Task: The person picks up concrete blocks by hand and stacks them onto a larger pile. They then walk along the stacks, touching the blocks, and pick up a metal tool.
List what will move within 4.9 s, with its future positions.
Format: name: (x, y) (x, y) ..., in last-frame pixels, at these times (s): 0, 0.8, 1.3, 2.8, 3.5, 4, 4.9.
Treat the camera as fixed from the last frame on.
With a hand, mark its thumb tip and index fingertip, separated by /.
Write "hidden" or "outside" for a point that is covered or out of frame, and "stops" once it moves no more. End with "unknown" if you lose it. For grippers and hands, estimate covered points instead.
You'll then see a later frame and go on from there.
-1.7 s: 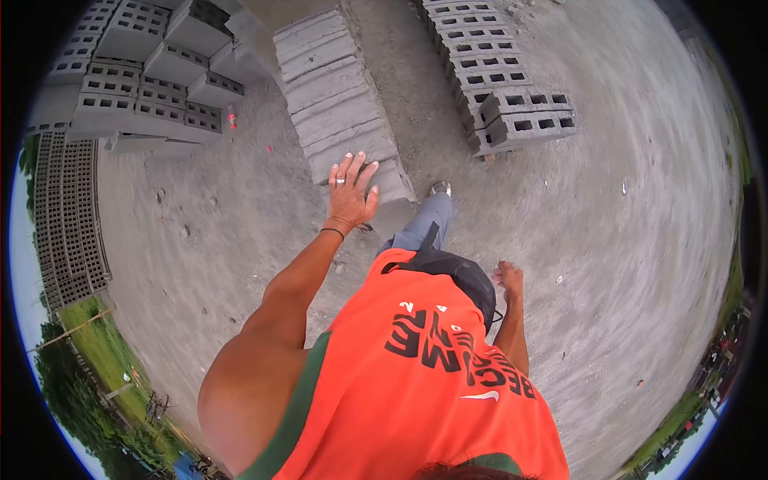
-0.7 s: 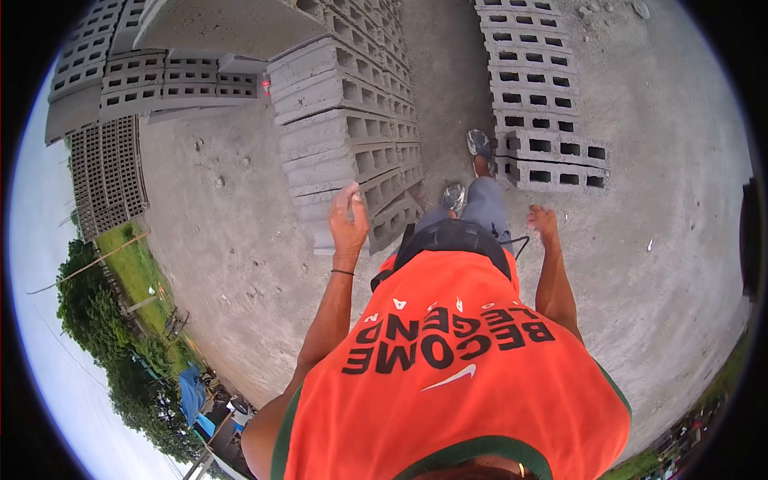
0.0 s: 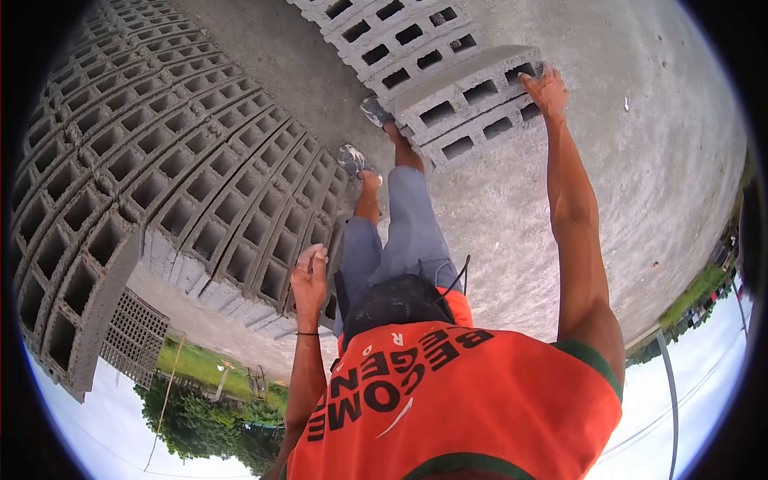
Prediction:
gray hollow concrete block: (468, 91) (436, 107) (427, 111) (108, 326) (107, 311) (125, 322) (125, 322)
left hand: (320, 255)/(321, 249) (457, 119)/(435, 121) (444, 121)/(425, 134) (123, 386)/(113, 376) (116, 363)/(109, 343) (158, 342)/(157, 328) (449, 196)/(444, 186)
right hand: (523, 76)/(545, 64) (498, 109)/(516, 104) (469, 120)/(495, 105) (115, 310)/(115, 285) (107, 298)/(112, 275) (354, 160)/(373, 150) (538, 104)/(548, 99)

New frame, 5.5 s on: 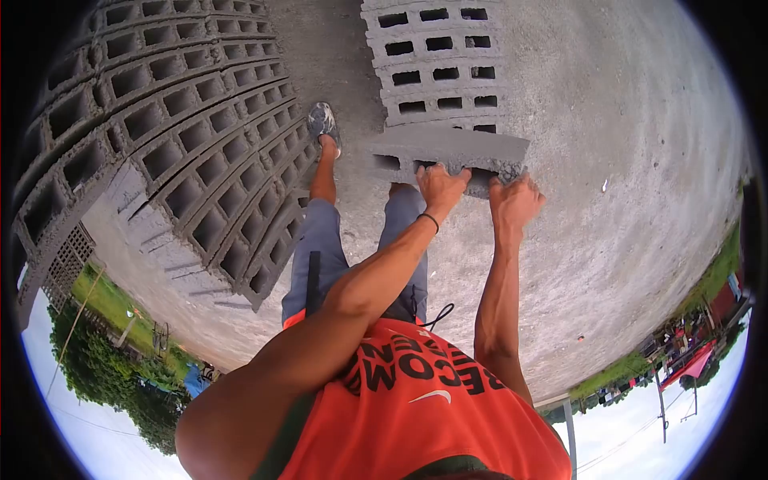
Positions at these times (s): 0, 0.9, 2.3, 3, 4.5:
gray hollow concrete block with rough end: (450, 158) (124, 386) (50, 350) (64, 375) (64, 375)
gray hollow concrete block: (444, 125) (444, 125) (444, 125) (444, 125) (431, 139)
left hand: (468, 172)/(446, 175) (125, 357)/(140, 331) (59, 295)/(54, 276) (152, 275)/(158, 254) (456, 151)/(447, 152)
right hand: (495, 181)/(520, 177) (216, 238)/(212, 191) (71, 199)/(89, 196) (496, 224)/(494, 225) (472, 154)/(492, 159)

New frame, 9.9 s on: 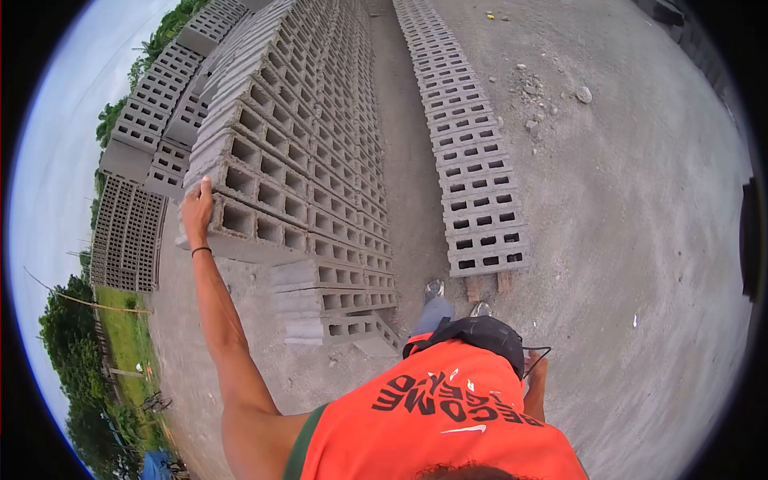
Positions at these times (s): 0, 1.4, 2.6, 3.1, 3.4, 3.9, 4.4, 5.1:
right hand: (532, 351)/(528, 353) (541, 335)/(538, 339) stops

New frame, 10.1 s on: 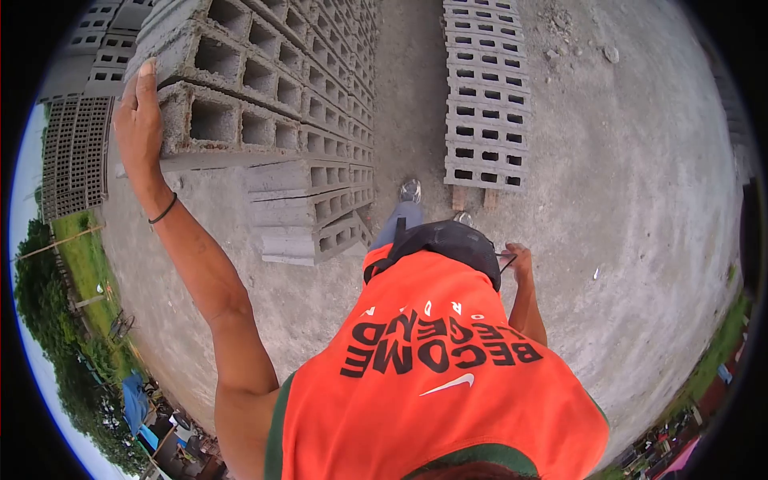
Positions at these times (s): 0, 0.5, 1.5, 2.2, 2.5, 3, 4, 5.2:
left hand: (148, 67)/(148, 62) (141, 76)/(144, 67) (110, 70)/(133, 72) (125, 74)/(138, 81) (141, 20)/(136, 51) outside unknown
right hand: (509, 245)/(506, 245) (478, 178)/(476, 178) (461, 73)/(459, 74) (456, 50)/(461, 57) (443, 26)/(448, 33) outside outside outside

